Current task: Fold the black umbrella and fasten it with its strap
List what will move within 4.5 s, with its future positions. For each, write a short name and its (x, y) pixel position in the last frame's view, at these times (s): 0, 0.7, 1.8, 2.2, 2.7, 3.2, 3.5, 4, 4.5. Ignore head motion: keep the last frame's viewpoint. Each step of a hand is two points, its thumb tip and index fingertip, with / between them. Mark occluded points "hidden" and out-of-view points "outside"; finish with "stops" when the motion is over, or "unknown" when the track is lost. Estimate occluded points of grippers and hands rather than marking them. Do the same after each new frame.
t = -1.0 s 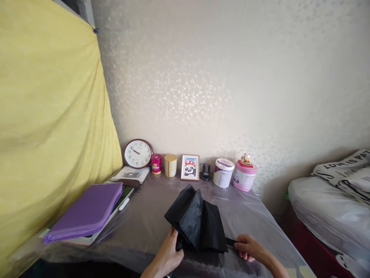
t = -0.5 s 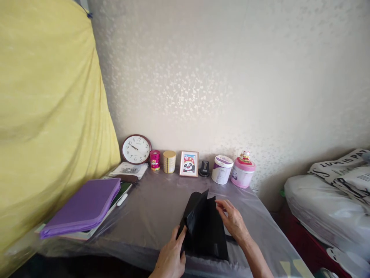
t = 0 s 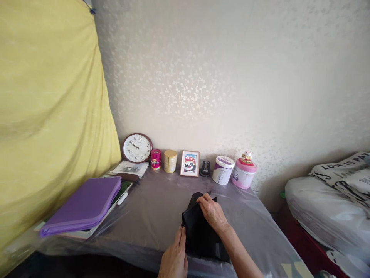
black folding umbrella: (202, 229) (200, 227) (201, 229) (200, 229) (203, 226) (199, 224) stops
left hand: (178, 258)/(184, 228) (178, 257)/(182, 231) (181, 254)/(193, 230) (180, 256)/(192, 230) (180, 260)/(192, 228) (180, 262)/(188, 227) (183, 265)/(187, 229) (186, 256)/(185, 231) (195, 249)/(197, 225)
right hand: (201, 202)/(197, 203) (185, 204)/(184, 206) (188, 205)/(187, 208) (197, 192)/(197, 197) (227, 215)/(224, 217) (210, 212)/(209, 211) (196, 205)/(197, 202) (188, 207)/(191, 203) (183, 209)/(180, 216)

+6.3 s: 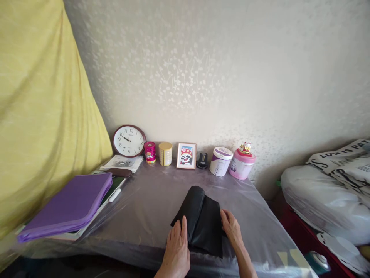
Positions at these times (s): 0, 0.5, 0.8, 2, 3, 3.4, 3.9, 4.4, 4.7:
left hand: (180, 251)/(184, 219) (179, 252)/(184, 219) (178, 252)/(184, 218) (181, 243)/(178, 224) (190, 239)/(191, 223) (190, 244)/(190, 220) (189, 243)/(189, 217) (181, 245)/(188, 217) (181, 245)/(188, 217)
right hand: (222, 211)/(220, 212) (218, 211)/(217, 213) (214, 207)/(215, 213) (187, 196)/(186, 195) (183, 208)/(178, 207) (184, 209)/(178, 210) (190, 189)/(186, 193) (219, 202)/(219, 201) (217, 211)/(215, 212)

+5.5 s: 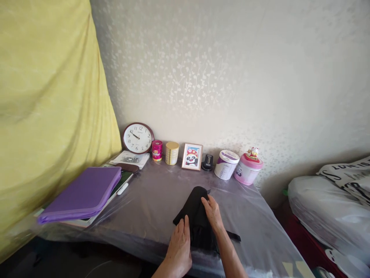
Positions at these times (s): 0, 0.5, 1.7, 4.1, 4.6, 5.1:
left hand: (181, 253)/(187, 218) (184, 250)/(186, 222) (183, 240)/(190, 218) (181, 245)/(182, 212) (183, 246)/(185, 213) (183, 248)/(185, 215)
right hand: (203, 197)/(202, 195) (192, 197)/(193, 193) (196, 194)/(192, 190) (207, 238)/(206, 223) (221, 213)/(218, 217) (204, 198)/(200, 197)

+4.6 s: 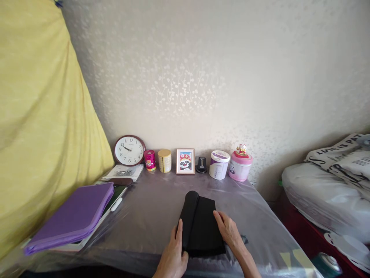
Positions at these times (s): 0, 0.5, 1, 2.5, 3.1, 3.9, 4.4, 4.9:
left hand: (181, 253)/(180, 219) (181, 255)/(181, 221) (181, 257)/(181, 231) (179, 249)/(189, 227) (176, 262)/(188, 226) (176, 264)/(187, 227) (181, 267)/(186, 227) (183, 259)/(183, 233)
right hand: (215, 213)/(213, 218) (196, 201)/(194, 201) (185, 204)/(185, 201) (188, 195)/(185, 199) (218, 210)/(217, 211) (211, 211)/(212, 216) (194, 198)/(193, 202) (186, 201)/(185, 202)

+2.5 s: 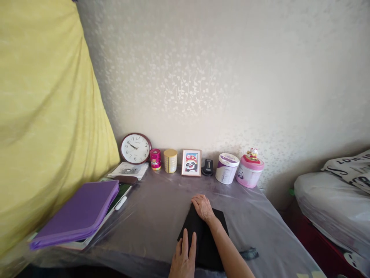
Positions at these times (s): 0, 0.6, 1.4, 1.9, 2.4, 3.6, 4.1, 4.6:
left hand: (183, 258)/(194, 234) (181, 273)/(194, 234) (181, 276)/(193, 235) outside/(191, 234) (187, 269)/(188, 240) (192, 259)/(192, 232) (189, 258)/(192, 231) (191, 256)/(192, 232)
right hand: (194, 200)/(190, 203) (226, 219)/(225, 218) (219, 219)/(219, 224) (201, 204)/(200, 208) (192, 206)/(190, 207) (192, 206)/(188, 208) (211, 198)/(208, 197) (223, 220)/(220, 223)

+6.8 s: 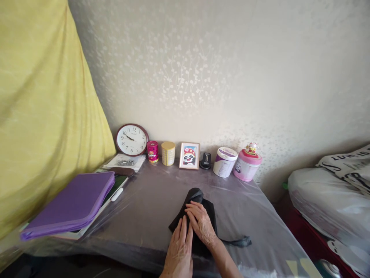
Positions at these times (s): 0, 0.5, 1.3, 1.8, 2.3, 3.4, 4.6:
left hand: (186, 257)/(191, 223) (181, 265)/(189, 223) (180, 261)/(189, 222) (182, 262)/(188, 222) (184, 260)/(187, 226) (186, 249)/(194, 229) (176, 253)/(183, 221)
right hand: (190, 213)/(184, 211) (194, 189)/(190, 189) (212, 210)/(210, 213) (198, 204)/(197, 202) (191, 202)/(193, 197) (183, 204)/(178, 208) (194, 188)/(192, 187)

